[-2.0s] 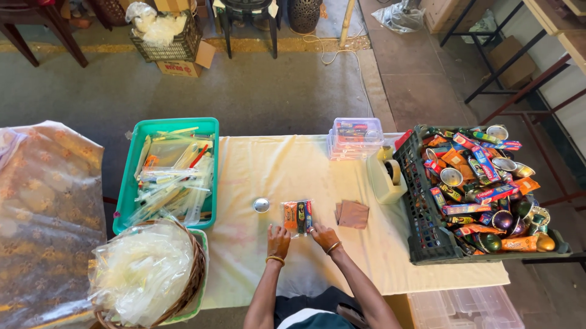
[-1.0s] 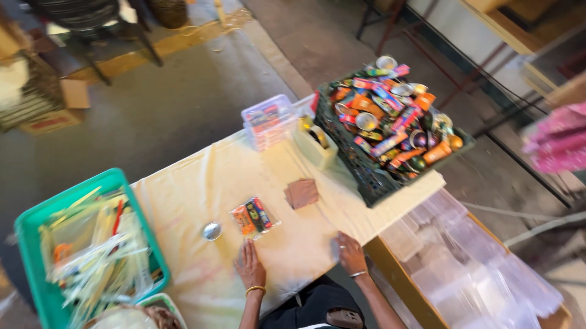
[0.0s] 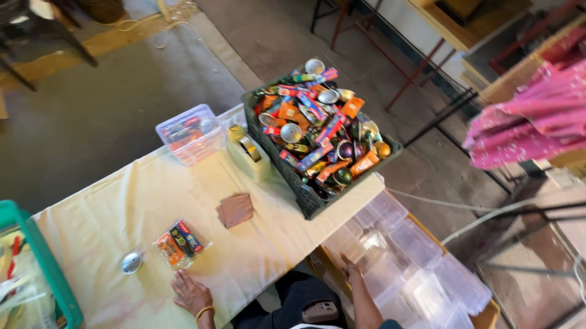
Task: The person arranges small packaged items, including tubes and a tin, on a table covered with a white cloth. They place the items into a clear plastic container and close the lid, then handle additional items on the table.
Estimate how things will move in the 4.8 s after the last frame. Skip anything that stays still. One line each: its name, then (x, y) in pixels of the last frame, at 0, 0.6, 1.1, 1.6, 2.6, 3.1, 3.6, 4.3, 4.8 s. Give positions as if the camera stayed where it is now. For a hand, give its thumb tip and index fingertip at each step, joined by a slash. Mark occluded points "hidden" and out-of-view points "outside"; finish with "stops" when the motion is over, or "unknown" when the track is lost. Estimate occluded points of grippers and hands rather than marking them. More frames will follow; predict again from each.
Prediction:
clear hinged plastic box: (371, 251) (417, 271) (249, 234) (225, 257) (225, 241) (237, 239) (244, 238) (252, 251) (229, 233)
left hand: (196, 280)/(178, 267) (204, 285)/(188, 270) (252, 290)/(216, 251) (223, 260)/(205, 250) (206, 260)/(219, 240) (237, 254)/(235, 239) (232, 256)/(236, 242) (234, 271)/(232, 253) (221, 253)/(216, 245)
right hand: (342, 265)/(348, 276) (412, 270)/(436, 282) (275, 239)/(274, 233) (247, 265)/(246, 269) (256, 257)/(264, 237) (243, 278)/(260, 236) (273, 243)/(276, 232) (289, 233)/(283, 235) (280, 249)/(278, 255)

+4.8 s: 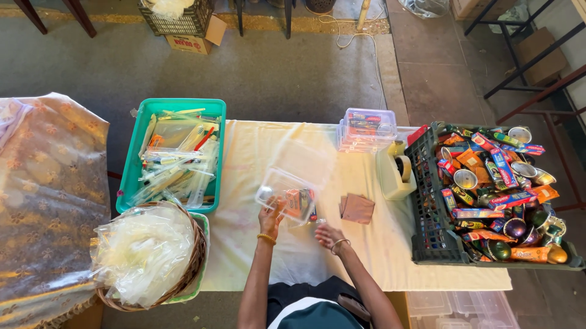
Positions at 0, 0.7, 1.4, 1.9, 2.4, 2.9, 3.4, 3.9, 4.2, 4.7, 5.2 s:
clear pouch of toiletry tubes: (300, 204) (303, 200) (363, 181) (310, 195) (301, 206) stops
clear hinged plastic box: (290, 187) (280, 187) (303, 201) (307, 196) stops
left hand: (279, 202)/(274, 195) (268, 203)/(274, 201) (302, 220)/(295, 218) (285, 219)/(276, 212) (290, 217)/(287, 198) (295, 220)/(298, 204) (291, 219)/(293, 203) (290, 218)/(295, 201) (289, 216)/(282, 200) (287, 217)/(285, 206) (316, 226)/(318, 208)
right hand: (325, 219)/(320, 225) (309, 216)/(310, 218) (374, 195)/(375, 197) (333, 198)/(334, 199) (325, 207)/(326, 208) (321, 209)/(324, 210) (322, 225)/(315, 204) (319, 225)/(313, 202) (319, 216)/(323, 201) (317, 215)/(322, 199) (323, 209)/(324, 198)

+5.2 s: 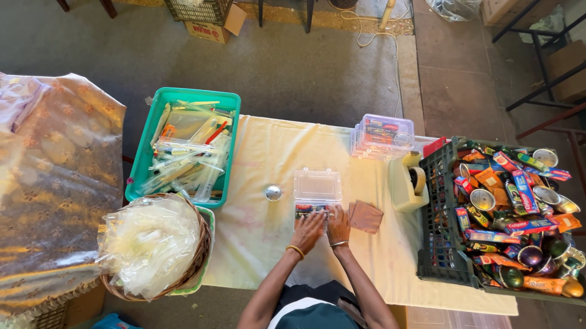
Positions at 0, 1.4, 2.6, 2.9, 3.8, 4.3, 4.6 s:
clear pouch of toiletry tubes: (311, 215) (309, 212) (309, 212) (309, 212) (309, 212) (304, 204) (303, 204)
small round silver tin: (273, 193) (273, 192) (328, 224) (326, 225) (325, 215) stops
left hand: (322, 232)/(325, 213) (282, 200)/(279, 185) (324, 240)/(325, 223) (324, 238)/(334, 228) (304, 209)/(297, 199) (288, 211)/(283, 207) (287, 212)/(283, 209)
right hand: (331, 215)/(333, 204) (346, 201)/(344, 195) (350, 202)/(346, 198) (349, 202)/(345, 197) (332, 211)/(336, 205) (328, 218)/(336, 209) (327, 218)/(333, 214)

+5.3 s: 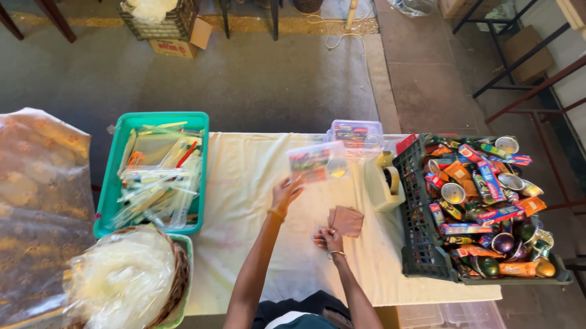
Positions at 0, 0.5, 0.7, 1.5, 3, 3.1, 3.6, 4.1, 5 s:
clear pouch of toiletry tubes: (309, 164) (356, 132) (355, 126) stops
clear hinged plastic box: (318, 163) (363, 133) (361, 127) stops
small round silver tin: (337, 168) (378, 140) (376, 132) stops
small black tube: (451, 209) (451, 209) (451, 209) (451, 209) (451, 209) hidden hidden hidden (444, 185)
small orange tube: (461, 176) (461, 176) (461, 176) (461, 176) (461, 176) (461, 176) (461, 176) (457, 165) (438, 176)
left hand: (297, 180)/(299, 177) (343, 146)/(334, 145) (348, 148)/(335, 145) (282, 246)/(285, 234) (284, 243)/(276, 226) stops
right hand: (324, 227)/(320, 229) (320, 235)/(316, 237) (320, 235)/(316, 237) (424, 185)/(447, 178) (415, 181)/(420, 169) (445, 177)/(461, 170) (450, 183)/(462, 178) (427, 175)/(436, 172) (430, 180)/(439, 175)

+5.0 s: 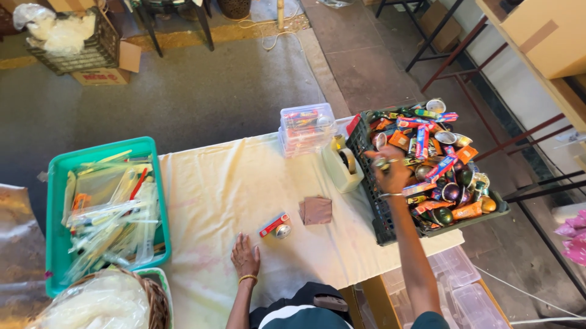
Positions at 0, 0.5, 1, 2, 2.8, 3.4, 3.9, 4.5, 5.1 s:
small black tube: (380, 163) (270, 226) (259, 215) stops
small orange tube: (377, 154) (254, 231) (243, 237) hidden (257, 225) (253, 237) (249, 220) (248, 244) (258, 242)
bunch of brown square sheets: (316, 210) (316, 210) (310, 211) (249, 235) (235, 241) (246, 220) (230, 239) (245, 222) (252, 224)
left hand: (256, 247)/(245, 235) (263, 236)/(260, 231) (240, 245)/(230, 235) (259, 230)/(261, 223) (234, 239)/(249, 223) (245, 227)/(254, 228) (224, 234)/(243, 224) (230, 230)/(256, 218) (242, 226)/(267, 220)
right hand: (375, 160)/(381, 153) (262, 213)/(266, 213) (299, 214)/(304, 198) (253, 234)/(251, 223) (242, 243)/(242, 227) (253, 209)/(256, 211) (240, 242)/(233, 233) (251, 218)/(244, 213) (259, 216)/(254, 214)

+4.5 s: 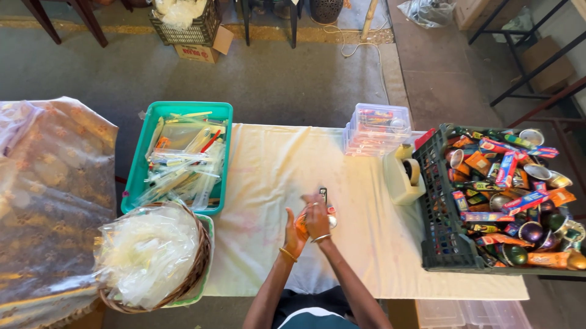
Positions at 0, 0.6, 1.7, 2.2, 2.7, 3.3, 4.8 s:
small orange tube: (301, 226) (310, 227) hidden (312, 222) (311, 216) (310, 209) (310, 200)
bunch of brown square sheets: (310, 201) (313, 206) (296, 211) (316, 198) (302, 201) (293, 211) (313, 192)
left hand: (289, 207)/(314, 204) (300, 207)/(323, 209) (285, 200)/(303, 202) (297, 202)/(324, 199) (294, 201)/(309, 193) (275, 206)/(301, 201) (314, 207)/(307, 192)
right hand: (310, 202)/(304, 196) (316, 203)/(311, 200) (298, 215)/(299, 203) (317, 196)/(316, 193) (302, 206)/(302, 199) (295, 220)/(288, 207) (321, 198)/(311, 193)

